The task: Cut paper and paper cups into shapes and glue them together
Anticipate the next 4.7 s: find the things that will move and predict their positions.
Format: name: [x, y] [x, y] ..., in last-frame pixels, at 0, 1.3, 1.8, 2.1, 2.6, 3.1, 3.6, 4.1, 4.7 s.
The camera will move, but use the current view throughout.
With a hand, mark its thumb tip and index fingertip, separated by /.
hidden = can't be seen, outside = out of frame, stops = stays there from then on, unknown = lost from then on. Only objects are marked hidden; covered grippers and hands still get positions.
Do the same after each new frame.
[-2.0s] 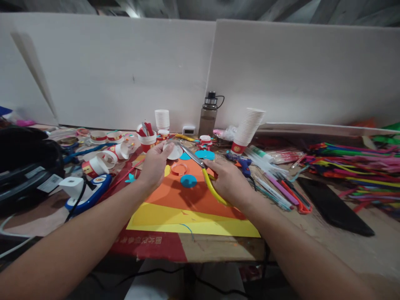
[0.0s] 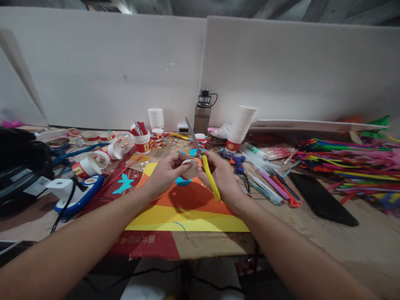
yellow-handled scissors: [204, 161] [207, 160] [210, 158] [200, 165] [205, 159] [202, 161] [197, 170] stops
white paper cup base: [189, 168] [189, 158] [194, 163] [191, 167] [191, 164] [169, 142] [165, 141] stops
left hand: [193, 165]/[192, 162] [187, 153]/[183, 153] [194, 167]/[191, 162] [192, 163]/[196, 169] [190, 165]/[193, 159] [168, 147]/[173, 137] [163, 145]/[169, 134] [166, 145]/[171, 136] [165, 145]/[170, 137]
right hand: [196, 169]/[194, 158] [190, 168]/[196, 154] [198, 165]/[202, 148] [200, 172]/[195, 154] [195, 167]/[199, 149] [193, 167]/[193, 167] [191, 174]/[193, 179] [189, 175]/[190, 181] [188, 176]/[191, 184]

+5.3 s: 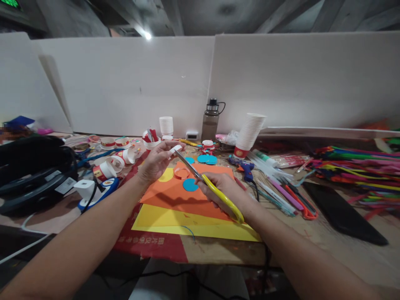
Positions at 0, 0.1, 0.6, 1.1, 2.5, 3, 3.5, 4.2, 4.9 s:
white paper cup base: [176, 149] [175, 149] [174, 151] [174, 152] [169, 149] [174, 155] [174, 159] stops
left hand: [174, 153]/[179, 144] [173, 153]/[179, 143] [171, 155]/[183, 145] [171, 157]/[183, 146] [174, 146]/[173, 147] [178, 149]/[176, 154] [179, 154]/[178, 158] stops
right hand: [197, 184]/[200, 191] [196, 185]/[199, 190] [199, 182]/[199, 189] [198, 183]/[201, 190] [194, 182]/[197, 189] [206, 179]/[203, 168] [207, 180]/[202, 168] stops

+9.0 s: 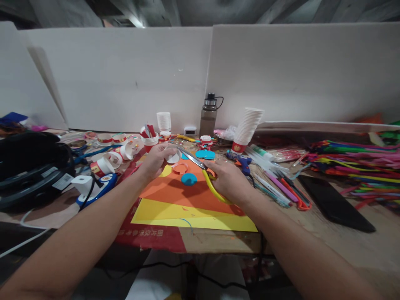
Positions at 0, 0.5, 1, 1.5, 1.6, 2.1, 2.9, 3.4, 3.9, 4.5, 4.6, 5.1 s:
yellow-handled scissors: [205, 170] [205, 170] [206, 168] [215, 172] [217, 172] [243, 179] stops
white paper cup base: [173, 155] [172, 155] [172, 155] [181, 157] [180, 158] [189, 170] [200, 164] [197, 183] [197, 177] [199, 168] [199, 169] [202, 166]
red paper cup ring: [179, 168] [179, 168] [179, 168] [179, 168] [179, 168] [179, 168] [179, 168] [181, 170] [182, 160] [186, 164] [188, 166] [196, 166]
left hand: [179, 151]/[175, 154] [179, 151]/[174, 154] [177, 152]/[174, 153] [186, 157]/[183, 155] [185, 156]/[182, 153] [194, 166]/[194, 165] [183, 148]/[186, 154] [182, 175]/[185, 167] [185, 168]/[183, 150] [192, 174]/[189, 157] [195, 176]/[192, 158] [201, 179]/[206, 154]
right hand: [208, 173]/[201, 162] [208, 173]/[199, 162] [210, 173]/[200, 164] [217, 175]/[218, 172] [219, 175]/[220, 172] [202, 170]/[202, 164] [203, 165]/[204, 165] [196, 190]/[197, 184] [195, 184]/[193, 171] [199, 180]/[197, 161] [198, 180]/[197, 161] [200, 175]/[204, 159]

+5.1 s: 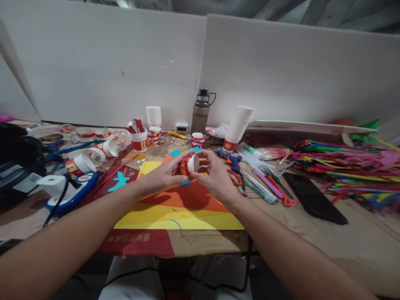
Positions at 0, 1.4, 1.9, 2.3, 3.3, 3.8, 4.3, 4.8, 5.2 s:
left hand: [192, 177]/[197, 152] [188, 175]/[196, 152] [188, 173]/[196, 153] [187, 172]/[193, 150] [185, 162]/[191, 151] [186, 173]/[192, 148] [186, 174]/[193, 151] [187, 177]/[193, 152] [186, 171]/[192, 154]

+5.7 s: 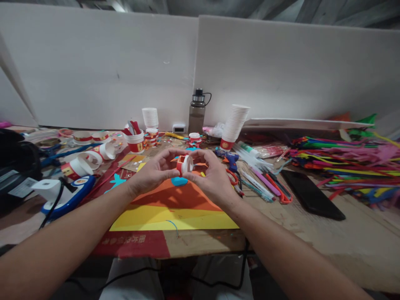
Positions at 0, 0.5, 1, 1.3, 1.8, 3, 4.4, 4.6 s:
white paper cup base: [188, 165] [187, 166] [187, 165] [187, 165] [176, 149] [187, 164] [181, 198] [181, 198]
red paper cup ring: [181, 165] [181, 166] [181, 165] [180, 165] [174, 157] [181, 164] [162, 160] [163, 160]
left hand: [180, 172]/[186, 153] [180, 173]/[186, 154] [180, 173]/[186, 153] [179, 173]/[185, 153] [167, 148]/[178, 143] [181, 168]/[186, 152] [167, 159]/[167, 154] [165, 161]/[166, 154]
right hand: [183, 172]/[190, 158] [182, 171]/[190, 158] [181, 172]/[190, 159] [181, 172]/[190, 158] [192, 159]/[199, 148] [184, 171]/[188, 153] [179, 183]/[179, 171] [178, 186]/[177, 173]

